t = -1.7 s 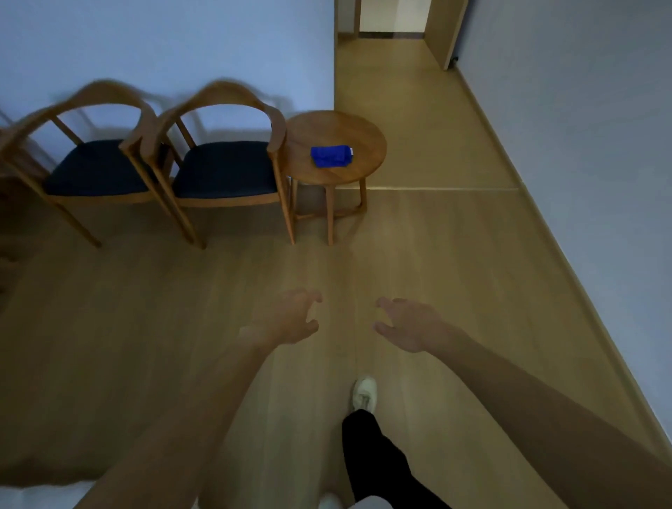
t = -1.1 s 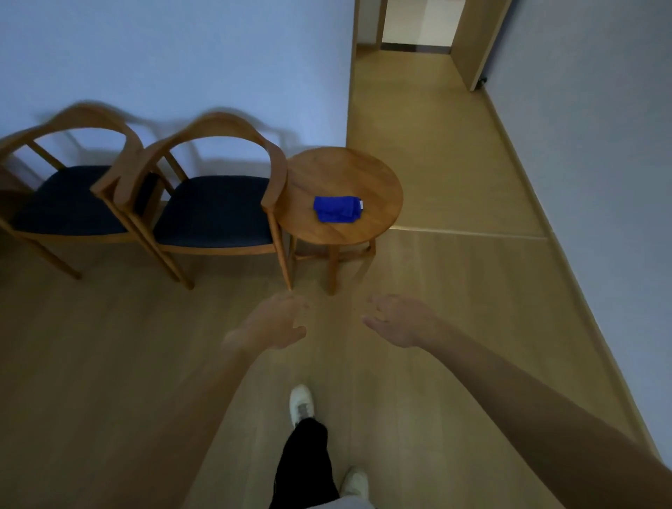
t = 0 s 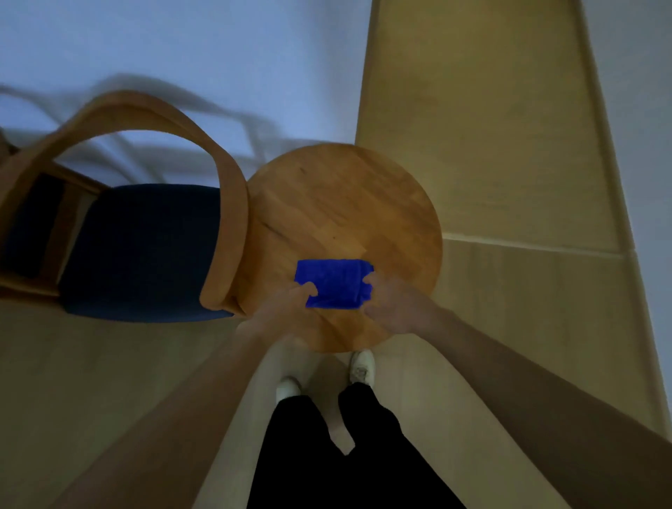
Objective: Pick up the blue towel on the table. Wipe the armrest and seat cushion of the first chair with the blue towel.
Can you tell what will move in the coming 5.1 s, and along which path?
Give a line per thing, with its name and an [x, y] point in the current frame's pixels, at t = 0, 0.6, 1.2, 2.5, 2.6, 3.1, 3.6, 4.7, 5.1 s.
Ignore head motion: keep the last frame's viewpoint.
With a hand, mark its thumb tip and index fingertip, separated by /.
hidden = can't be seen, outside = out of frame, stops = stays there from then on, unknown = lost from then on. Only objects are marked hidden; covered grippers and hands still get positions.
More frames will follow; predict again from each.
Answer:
blue towel: [335, 283] [331, 282] [324, 265] outside outside outside outside outside outside
wooden armchair with dark seat cushion: [147, 252] [147, 252] [147, 252] [147, 252] [147, 252] [147, 252] [147, 252] [147, 252] [125, 242]
left hand: [316, 310]/[314, 294] [325, 281]/[317, 256] [312, 270]/[311, 264] outside outside outside outside outside outside
right hand: [359, 306]/[362, 291] [340, 289]/[345, 258] [337, 273]/[335, 251] outside outside outside outside outside outside

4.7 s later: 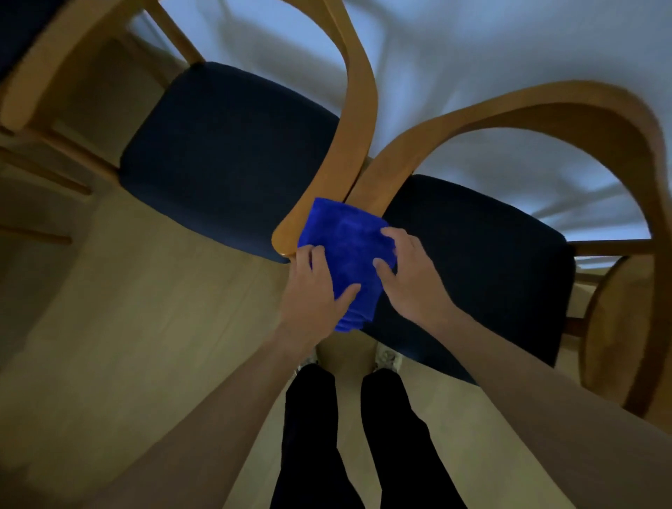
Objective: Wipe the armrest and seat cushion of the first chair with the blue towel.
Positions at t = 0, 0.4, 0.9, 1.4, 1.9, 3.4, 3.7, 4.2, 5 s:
blue towel: [348, 258] [337, 279] [297, 428] [292, 482] [294, 377] [293, 507] [294, 492] [296, 354] [317, 346]
wooden armchair with dark seat cushion: [472, 273] [470, 278] [438, 341] [423, 372] [422, 390] stops
left hand: [358, 286]/[323, 248] [358, 304]/[310, 269] [334, 444]/[271, 418] [338, 499]/[264, 481] [326, 386]/[265, 368] outside [330, 498]/[266, 493] [321, 361]/[266, 335] [334, 353]/[296, 327]
right hand: [377, 258]/[382, 227] [347, 269]/[363, 233] [306, 415]/[312, 366] [298, 477]/[303, 422] [295, 364]/[300, 320] [305, 498]/[272, 488] [304, 478]/[275, 466] [309, 342]/[272, 314] [331, 346]/[292, 315]

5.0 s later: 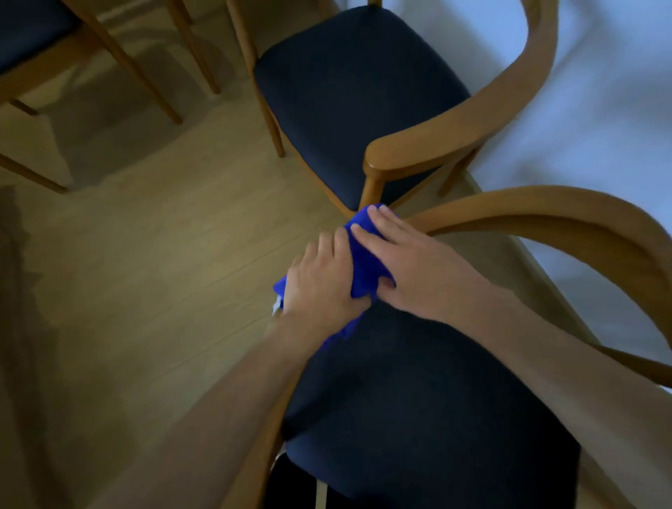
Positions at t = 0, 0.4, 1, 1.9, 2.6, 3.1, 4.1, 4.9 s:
blue towel: [359, 269] [409, 241] [371, 257] [403, 245] [391, 244] [616, 223] [659, 260] [650, 254]
left hand: [370, 289]/[348, 239] [403, 253]/[388, 215] [380, 276]/[351, 241] [409, 268]/[384, 223] [371, 296]/[340, 253] [551, 236]/[558, 190] [571, 226]/[603, 202] [603, 235]/[640, 194]
right hand: [375, 275]/[355, 217] [435, 252]/[418, 188] [383, 257]/[374, 228] [410, 251]/[406, 218] [389, 276]/[367, 223] [582, 241]/[609, 189] [628, 267]/outside [617, 263]/outside

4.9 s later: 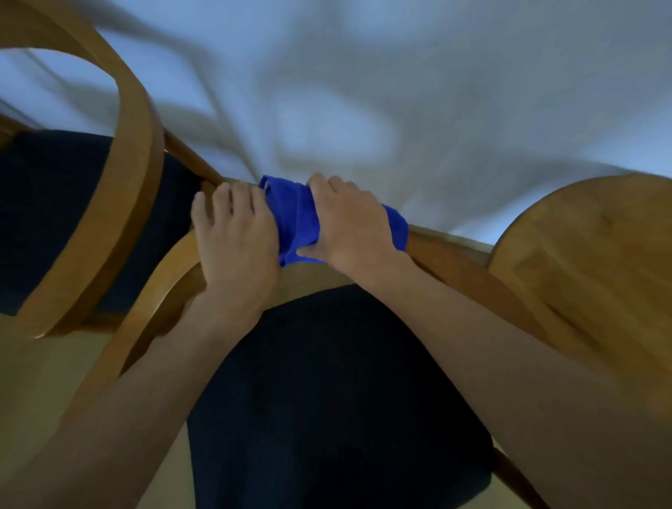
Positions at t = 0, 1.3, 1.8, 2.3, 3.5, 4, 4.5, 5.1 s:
blue towel: [313, 222] [562, 429] outside [577, 468] [486, 311] outside [468, 302] [225, 242]
left hand: [261, 241]/[250, 196] [430, 330]/[477, 257] [525, 487]/[606, 444] [490, 432]/[551, 375] [398, 333]/[419, 275] [532, 480]/[592, 437] [423, 330]/[439, 268] [178, 332]/[148, 284]
right hand: [300, 246]/[314, 189] [521, 435]/[605, 404] outside [524, 443]/[627, 419] [451, 312]/[510, 268] [541, 501]/[648, 503] [423, 294]/[483, 252] [196, 300]/[160, 236]

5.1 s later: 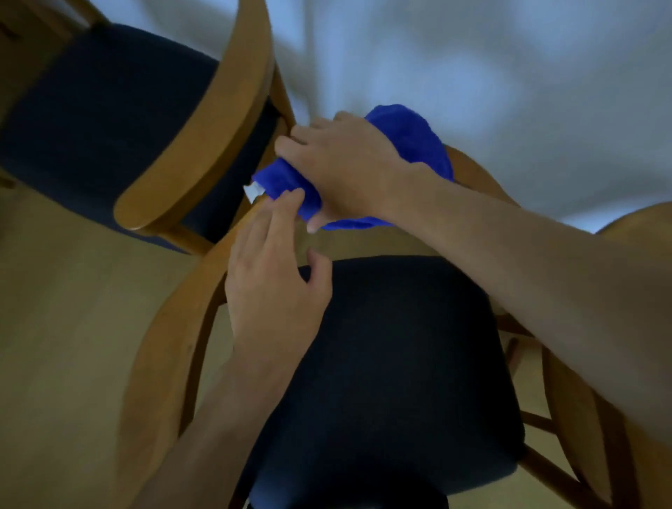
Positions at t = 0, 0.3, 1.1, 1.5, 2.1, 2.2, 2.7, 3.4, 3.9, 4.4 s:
blue towel: [352, 173] [282, 217] [511, 240] [404, 174] [243, 241] [236, 253] [176, 337] outside [141, 484] outside
left hand: [310, 249]/[294, 193] [207, 282]/[185, 233] [487, 239]/[507, 181] [370, 230]/[359, 166] [194, 397]/[152, 357] [196, 406]/[152, 365] outside outside [195, 506]/outside outside
right hand: [308, 227]/[287, 151] [249, 284]/[209, 228] [493, 246]/[518, 205] [378, 202]/[374, 144] [236, 293]/[174, 266] [261, 292]/[180, 241] [210, 340]/[130, 323] outside [180, 480]/outside outside

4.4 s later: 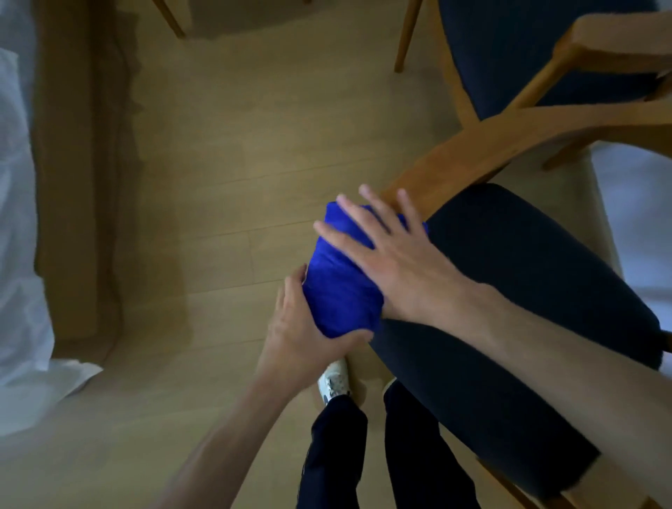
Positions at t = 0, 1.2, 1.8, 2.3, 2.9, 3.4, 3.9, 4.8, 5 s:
blue towel: [352, 271] [649, 230] [529, 336] [541, 336] [625, 282] [581, 310] [618, 267] [575, 301] [574, 297]
left hand: [373, 329]/[313, 264] [591, 234]/[611, 201] [488, 344]/[492, 337] [536, 324]/[554, 292] [605, 273]/[625, 256] [559, 314]/[586, 297] [605, 255]/[604, 256] [542, 291]/[564, 289] [548, 283]/[578, 285]
right hand: [375, 312]/[326, 219] outside [534, 391]/[533, 376] [548, 356]/[567, 321] [626, 309]/[650, 286] [577, 340]/[605, 315] [628, 292]/[634, 261] [579, 337]/[588, 297] [588, 317]/[578, 283]

